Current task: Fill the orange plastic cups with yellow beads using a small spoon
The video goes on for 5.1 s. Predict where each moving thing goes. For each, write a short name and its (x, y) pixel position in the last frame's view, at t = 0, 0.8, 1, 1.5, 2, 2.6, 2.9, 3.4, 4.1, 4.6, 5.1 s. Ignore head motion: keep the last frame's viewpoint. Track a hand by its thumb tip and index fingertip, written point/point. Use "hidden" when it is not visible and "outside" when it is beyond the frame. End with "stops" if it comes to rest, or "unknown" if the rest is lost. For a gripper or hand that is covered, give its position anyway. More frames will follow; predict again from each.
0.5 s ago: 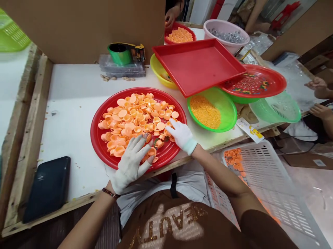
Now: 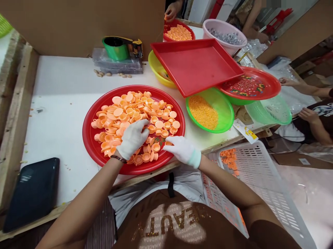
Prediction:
left hand: (148, 129)/(151, 127) (151, 143)/(151, 141) (152, 143)/(153, 142) (156, 139)/(159, 135) (153, 128)/(151, 129) (147, 152)/(148, 149) (150, 145)/(146, 148) (134, 148)/(133, 146) (146, 145)/(146, 140) (139, 148)/(138, 149) (124, 158)/(122, 154)
right hand: (166, 150)/(163, 149) (176, 127)/(175, 125) (175, 130)/(174, 126) (175, 121)/(174, 119) (165, 122)/(164, 121) (160, 124)/(160, 125) (167, 121)/(165, 121) (159, 127)/(155, 128) (154, 135)/(156, 136) (156, 142)/(155, 144) (150, 150)/(154, 147)

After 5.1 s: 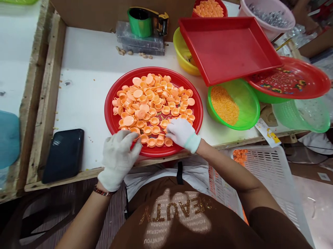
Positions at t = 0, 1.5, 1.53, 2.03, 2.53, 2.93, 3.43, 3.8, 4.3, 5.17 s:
pile of orange plastic cups: (153, 109) (152, 111) (152, 110) (153, 113) (159, 115) (156, 111) stops
small orange plastic cup: hidden hidden hidden hidden (194, 45) (232, 62) stops
small orange plastic cup: hidden hidden hidden hidden (221, 42) (244, 40) (244, 40) (244, 40) (244, 40) hidden
left hand: (140, 138)/(138, 135) (161, 118)/(160, 106) (161, 118)/(161, 107) (152, 96)/(151, 87) (200, 44)/(198, 23) (164, 90)/(163, 91) (158, 96)/(157, 94) (157, 94)/(157, 92) (148, 73)/(147, 71) (180, 38)/(181, 38)
right hand: (164, 136)/(168, 133) (171, 99)/(172, 88) (171, 100)/(172, 89) (158, 96)/(155, 88) (216, 51)/(218, 32) (188, 93)/(184, 93) (191, 103)/(189, 101) (186, 93)/(181, 93) (204, 51)/(205, 27) (205, 39)/(204, 33)

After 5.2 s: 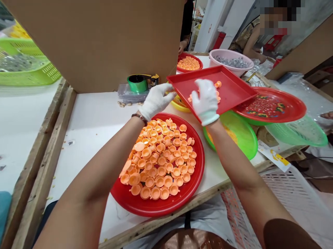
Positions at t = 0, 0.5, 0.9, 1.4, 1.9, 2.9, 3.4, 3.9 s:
left hand: (172, 95)/(173, 94) (136, 147)/(137, 147) (137, 146)/(138, 147) (139, 129)/(140, 129) (135, 126)/(138, 124) (145, 141)/(144, 141) (132, 156)/(136, 153) (164, 107)/(166, 102)
right hand: (192, 92)/(190, 87) (158, 118)/(158, 117) (169, 112)/(163, 112) (153, 119)/(152, 121) (158, 122)/(159, 120) unknown

